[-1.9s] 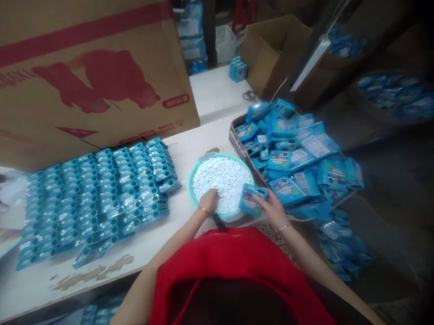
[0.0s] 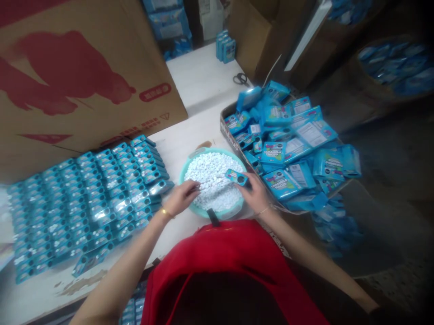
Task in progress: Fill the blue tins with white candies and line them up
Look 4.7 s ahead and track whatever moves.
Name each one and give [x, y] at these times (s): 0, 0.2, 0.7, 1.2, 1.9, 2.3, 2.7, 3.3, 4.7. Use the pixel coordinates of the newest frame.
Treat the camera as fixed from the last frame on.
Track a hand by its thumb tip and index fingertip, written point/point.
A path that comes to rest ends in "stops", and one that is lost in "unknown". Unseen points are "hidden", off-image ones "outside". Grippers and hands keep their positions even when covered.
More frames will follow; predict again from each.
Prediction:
narrow metal scoop: [209, 188] [214, 186] [200, 181] [216, 186] [223, 185] [216, 188] [212, 190] [217, 184] [224, 184]
blue candy tin: [237, 178] [226, 182] [232, 180] [243, 177] [224, 184] [236, 180] [239, 179] [225, 184] [225, 188]
left hand: [199, 192]/[202, 187] [202, 192]/[205, 187] [192, 188]/[193, 187] [210, 191]/[211, 186] [206, 189]/[208, 191] [207, 193]/[208, 191] [202, 194]/[204, 189] [201, 189]/[204, 190] [213, 200]/[216, 178]
right hand: [238, 186]/[240, 174] [234, 188]/[229, 177] [236, 187]/[236, 176] [243, 184]/[247, 173] [233, 190]/[228, 179] [237, 188]/[239, 176] [239, 187]/[242, 175] [232, 190]/[228, 179] [227, 196]/[228, 185]

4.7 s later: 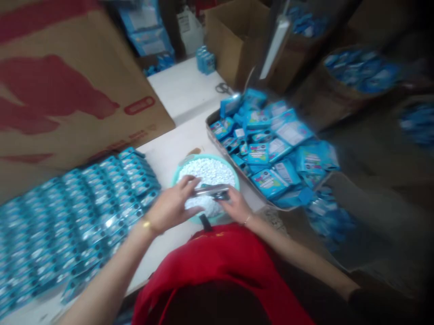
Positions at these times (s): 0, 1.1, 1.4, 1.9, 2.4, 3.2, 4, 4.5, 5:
narrow metal scoop: [212, 190] [144, 195] [189, 208] [209, 192] [205, 192] [205, 192] [210, 192] [204, 191] [199, 190]
blue candy tin: [214, 193] [149, 201] stops
blue candy tin: [270, 183] [256, 190] [251, 193] [235, 191] [217, 190] [231, 186] [217, 193] [222, 197] [224, 191]
left hand: [201, 207]/[203, 184] [149, 204]/[139, 199] [181, 214]/[182, 213] [204, 196]/[204, 192] [195, 197]/[196, 195] [206, 195]/[206, 192] [197, 196]/[200, 199] [203, 197]/[204, 195] [190, 196]/[191, 192]

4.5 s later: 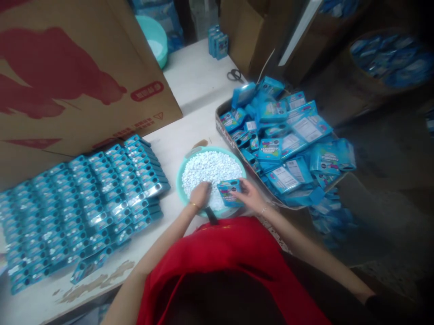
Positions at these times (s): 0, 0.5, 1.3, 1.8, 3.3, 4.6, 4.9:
narrow metal scoop: [213, 185] [207, 183] [199, 188] [212, 187] [212, 185] [166, 189] [158, 192]
blue candy tin: [231, 191] [234, 186] [233, 181] [241, 179] [241, 178] [167, 196] [153, 201]
left hand: [209, 190]/[209, 188] [198, 189]/[199, 185] [194, 191]/[195, 191] [203, 191]/[203, 186] [203, 191]/[204, 187] [167, 201]/[163, 196] [157, 204]/[154, 200]
right hand: [231, 192]/[234, 183] [234, 193]/[236, 181] [236, 189]/[238, 177] [240, 187]/[244, 175] [241, 186]/[244, 175] [265, 151]/[288, 138] [262, 155]/[280, 142]

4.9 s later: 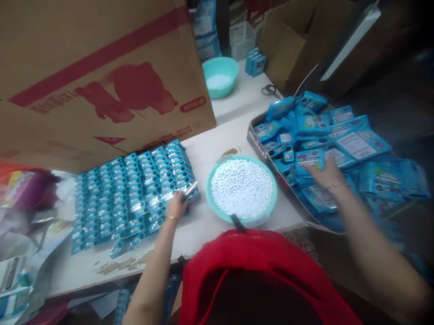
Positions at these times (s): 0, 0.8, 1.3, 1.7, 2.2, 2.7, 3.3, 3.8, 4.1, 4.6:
narrow metal scoop: [190, 190] [217, 189] [242, 189] [256, 190] [247, 191] [240, 191] [245, 183] [240, 193] [240, 190] [250, 186]
blue candy tin: [188, 196] [195, 190] stops
blue candy tin: [310, 162] [278, 193] [264, 190] [257, 191] [272, 185] [266, 186] [259, 189] [271, 186] [267, 188] [259, 191]
left hand: [187, 200]/[185, 196] [237, 198]/[238, 197] [232, 193]/[233, 190] [241, 191]/[243, 196] [234, 193]/[236, 192] [231, 193]/[231, 190] [231, 187]/[230, 188] [236, 195]/[236, 193] [231, 192]/[232, 189] [234, 189]/[234, 191]
right hand: [299, 166]/[321, 155] [277, 200]/[280, 189] [270, 198]/[267, 187] [263, 199]/[259, 187] [275, 195]/[279, 184] [271, 195]/[269, 183] [267, 197]/[262, 185] [271, 196]/[275, 184] [269, 196]/[270, 184] [264, 198]/[261, 187]

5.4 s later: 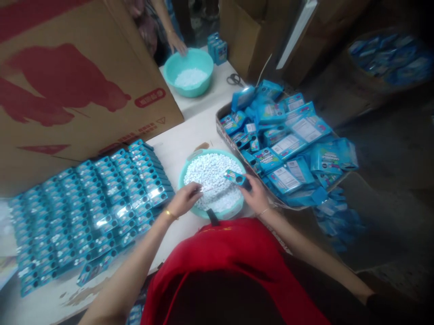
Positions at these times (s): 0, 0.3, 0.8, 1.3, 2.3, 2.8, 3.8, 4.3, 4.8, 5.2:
narrow metal scoop: [212, 190] [214, 187] [200, 187] [214, 192] [225, 184] [158, 198] [198, 195] [213, 194] [214, 186] [209, 189]
blue candy tin: [237, 179] [223, 183] [230, 178] [242, 177] [223, 190] [162, 207] stops
blue candy tin: hidden hidden hidden hidden hidden [258, 159] [234, 219] [216, 220] [227, 196] [226, 185]
left hand: [202, 194]/[203, 190] [205, 192]/[204, 193] [197, 189]/[196, 192] [205, 194]/[206, 191] [216, 198]/[216, 182] [162, 211]/[157, 209] [210, 198]/[210, 198] [215, 195]/[215, 192] [209, 191]/[209, 187] [198, 194]/[200, 190]
right hand: [240, 187]/[241, 176] [233, 190]/[227, 180] [237, 186]/[236, 174] [243, 185]/[247, 174] [225, 198]/[223, 187] [249, 161]/[253, 151] [246, 219]/[234, 209] [227, 223]/[216, 214] [227, 203]/[227, 192] [229, 193]/[228, 181]

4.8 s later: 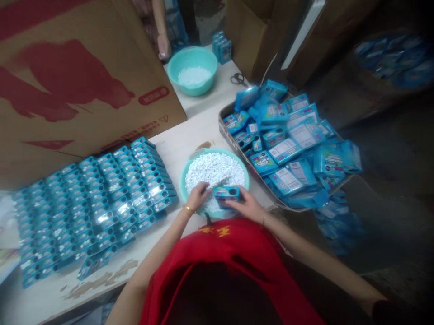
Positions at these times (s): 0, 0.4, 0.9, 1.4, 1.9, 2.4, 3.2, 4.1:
narrow metal scoop: [216, 185] [210, 188] [210, 179] [213, 189] [217, 185] [201, 179] [213, 183] hidden
blue candy tin: [228, 195] [228, 184] [226, 186] [240, 180] [227, 182] [233, 180] [230, 180] [239, 176]
left hand: [210, 190]/[210, 186] [199, 193]/[201, 188] [198, 186]/[198, 188] [214, 189]/[214, 187] [207, 189]/[207, 188] [196, 185]/[195, 186] [203, 189]/[205, 186] [214, 194]/[215, 193]
right hand: [228, 203]/[228, 192] [230, 192]/[230, 180] [230, 192]/[228, 181] [240, 188]/[244, 176] [236, 189]/[230, 178] [236, 188]/[236, 177] [236, 187]/[233, 175] [239, 185]/[243, 173]

